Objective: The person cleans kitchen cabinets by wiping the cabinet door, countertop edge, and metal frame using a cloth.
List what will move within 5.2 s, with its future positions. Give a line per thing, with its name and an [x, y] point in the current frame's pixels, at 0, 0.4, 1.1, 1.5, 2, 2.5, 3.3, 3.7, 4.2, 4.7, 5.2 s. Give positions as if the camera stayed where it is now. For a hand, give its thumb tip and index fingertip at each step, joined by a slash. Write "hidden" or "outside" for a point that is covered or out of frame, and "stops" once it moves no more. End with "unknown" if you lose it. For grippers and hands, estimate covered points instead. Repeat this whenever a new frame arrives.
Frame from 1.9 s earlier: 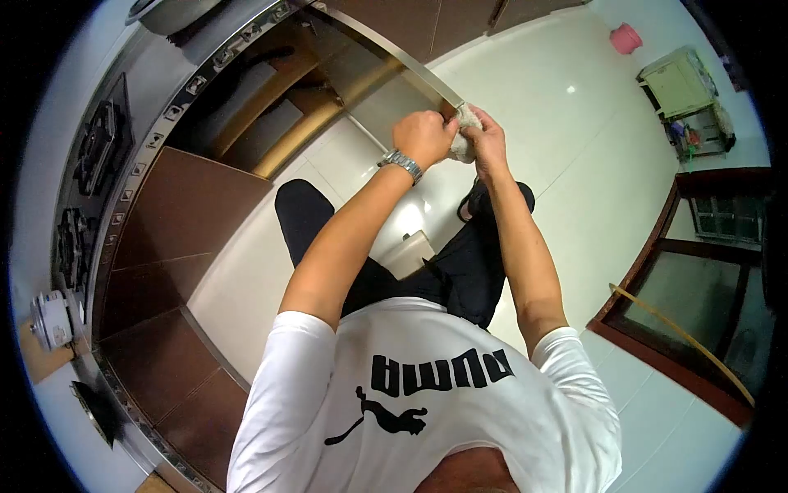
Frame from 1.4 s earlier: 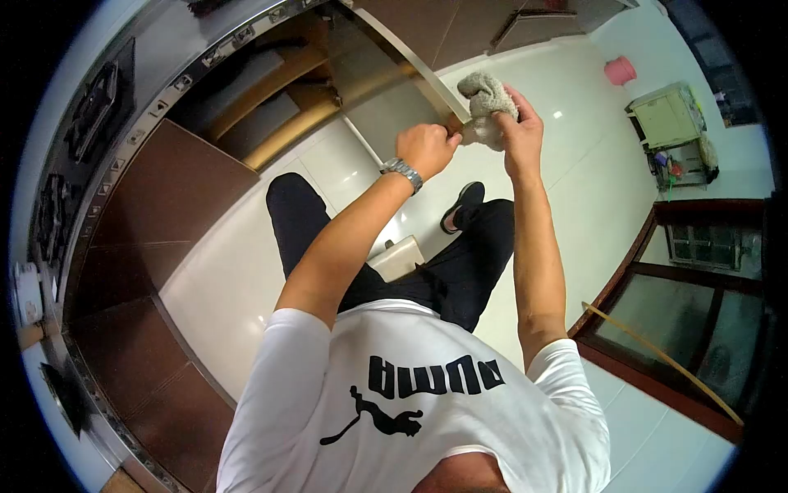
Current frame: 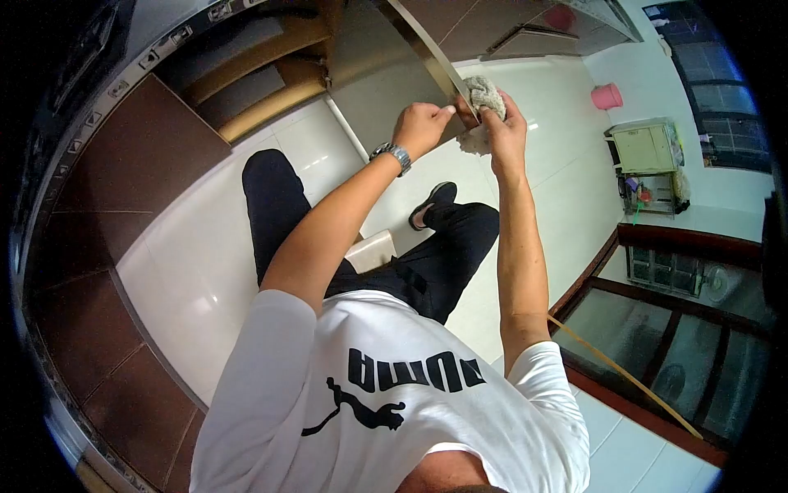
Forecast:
off-white cleaning cloth: [483, 108] [483, 103] [492, 88] [465, 89] [476, 126] [378, 155] [433, 191] [424, 192] stops
brown cabinet door with metal edge: [388, 79] [390, 69] [389, 67] [381, 66] [386, 80] [344, 81] [275, 86] [271, 86] [267, 78] [263, 67] [263, 67]
left hand: [456, 111]/[441, 130] [463, 107]/[432, 120] [453, 99]/[436, 115] [466, 122]/[444, 129] [451, 167]/[417, 149] [353, 164]/[330, 145] [221, 133]/[203, 136] [214, 137]/[193, 140] [214, 137]/[195, 141] [331, 292]/[318, 292] [330, 312]/[317, 310]
right hand: [487, 109]/[488, 89] [489, 112]/[495, 89] [505, 112]/[507, 83] [494, 120]/[480, 94] [487, 135]/[481, 107] [400, 169]/[385, 134] [446, 185]/[442, 169] [435, 189]/[430, 176] stops

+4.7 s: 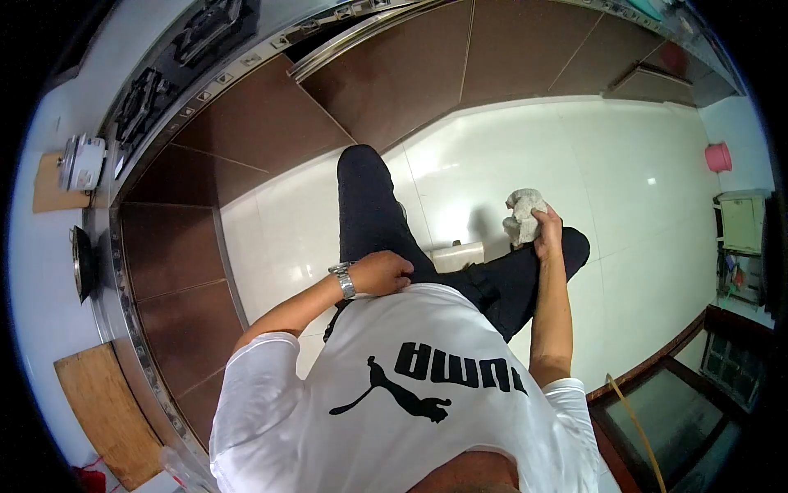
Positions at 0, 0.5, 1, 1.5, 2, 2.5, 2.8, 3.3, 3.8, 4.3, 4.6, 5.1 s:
off-white cleaning cloth: [523, 216] [525, 213] [521, 213] [520, 215] [520, 215] [529, 45] outside stops
left hand: [408, 278]/[397, 274] [400, 295]/[389, 289] [388, 299]/[392, 290] [392, 300]/[395, 291] [390, 299]/[391, 294] [389, 295]/[393, 292] [388, 292]/[390, 288] [388, 300]/[384, 293] [401, 290]/[396, 286] [409, 290]/[417, 287] [417, 296]/[433, 292] [420, 291]/[428, 290]
right hand: [534, 212]/[532, 199] [537, 210]/[533, 198] [532, 207]/[528, 195] [531, 208]/[527, 197] [531, 209]/[528, 198] [538, 40]/[539, 21] [491, 3]/outside [500, 348]/[496, 336] [497, 361]/[494, 350] [503, 368]/[493, 359] [503, 369]/[495, 362] unknown

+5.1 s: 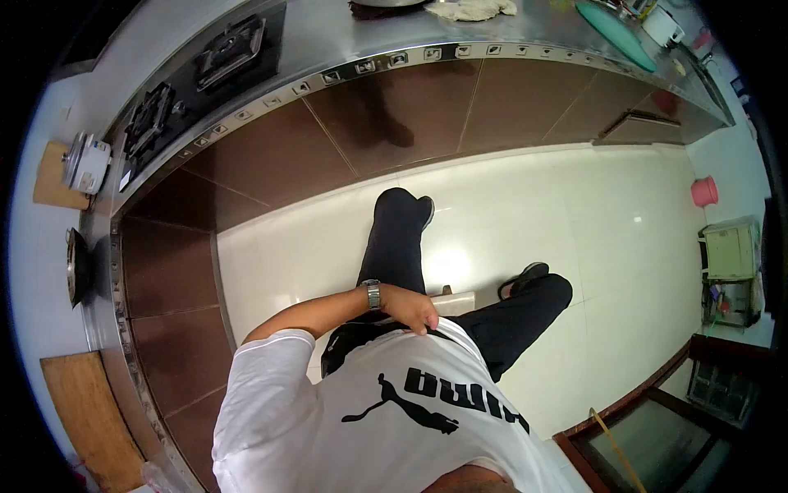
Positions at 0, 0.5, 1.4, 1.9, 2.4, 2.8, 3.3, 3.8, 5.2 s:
off-white cleaning cloth: [473, 10] [473, 10] [461, 10] [363, 46] [364, 45] [242, 103] [284, 89] [212, 117] [153, 172]
left hand: [419, 339]/[426, 337] [409, 264]/[401, 262] [336, 40]/[328, 46] [338, 36]/[327, 46] [383, 59]/[359, 55] [241, 117]/[227, 118] [303, 90]/[291, 93] [205, 118]/[199, 127] [149, 176]/[155, 180]

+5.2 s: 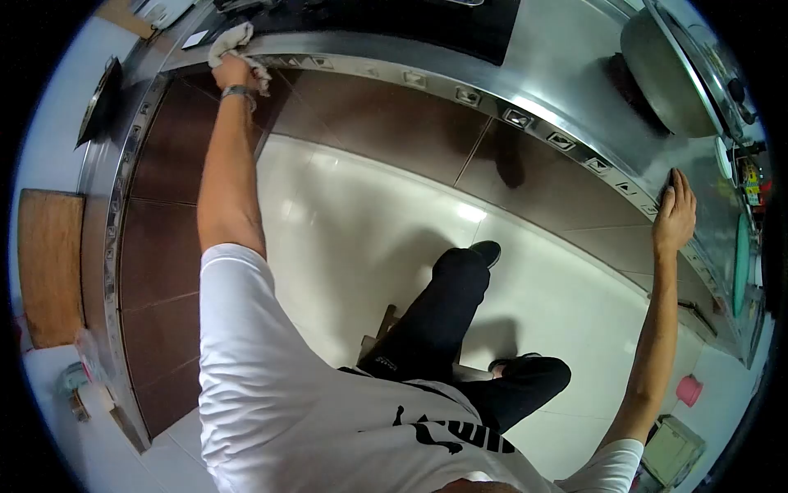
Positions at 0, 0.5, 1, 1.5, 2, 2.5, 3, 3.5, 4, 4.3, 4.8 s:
off-white cleaning cloth: [235, 49] [387, 67] [248, 72] [394, 106] [482, 126] [510, 137] [514, 152] [526, 164] [587, 166] [500, 128] [544, 139]
left hand: [227, 52]/[233, 59] [407, 75]/[389, 76] [248, 68]/[268, 63] [410, 80]/[430, 94] [478, 98]/[491, 123] [492, 97]/[500, 128] [531, 115]/[522, 146] [529, 125]/[530, 161] [607, 182]/[582, 189] [533, 127]/[512, 146] [563, 154]/[555, 146]

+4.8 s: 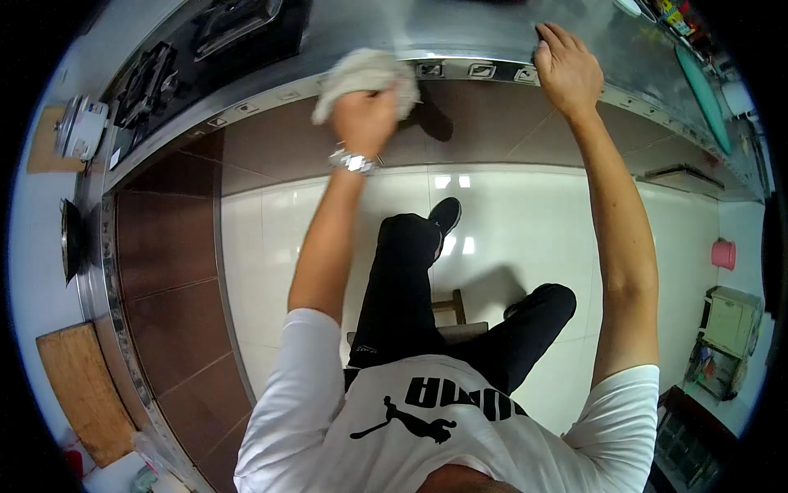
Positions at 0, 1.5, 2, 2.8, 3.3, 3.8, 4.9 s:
off-white cleaning cloth: [367, 81] [490, 72] [432, 82] [503, 81] [632, 111] [654, 122] [589, 104]
left hand: [391, 82]/[384, 80] [526, 97]/[498, 100] [475, 86]/[438, 95] [529, 91]/[487, 81] [643, 128]/[632, 105] [660, 134]/[651, 114] [615, 105]/[596, 75]
right hand: [546, 44]/[545, 27] [552, 44]/[557, 37] [545, 250]/[546, 241] [523, 273]/[522, 270] [531, 282]/[530, 281] [545, 291]/[543, 290] [558, 325]/[556, 327]

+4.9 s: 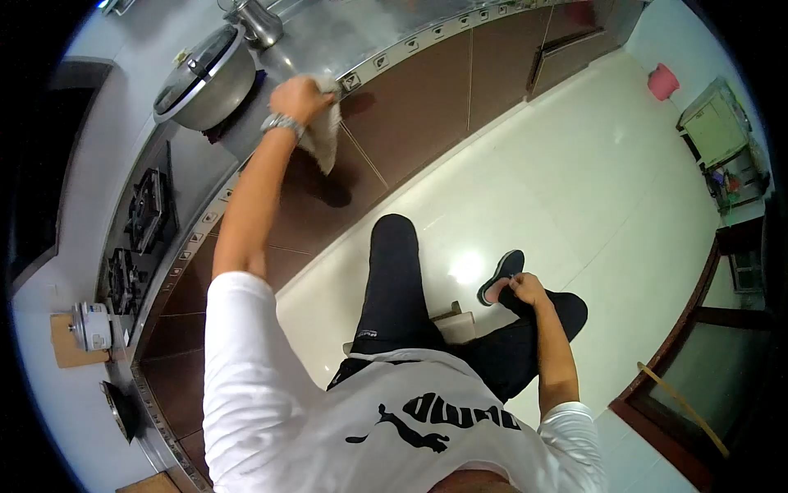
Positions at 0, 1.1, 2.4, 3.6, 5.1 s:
off-white cleaning cloth: [319, 121] [333, 97] [328, 88] [331, 91] [330, 94]
small wooden stool: [452, 328] [450, 323] [472, 280] [513, 265] [508, 251]
left hand: [333, 99]/[308, 98] [351, 81]/[323, 85] [348, 83]/[324, 89] [336, 77]/[315, 87] [337, 75]/[315, 90]
right hand: [512, 281]/[515, 283] [451, 319]/[458, 320] [477, 264]/[487, 271] [516, 246]/[525, 260] [506, 230]/[515, 233]

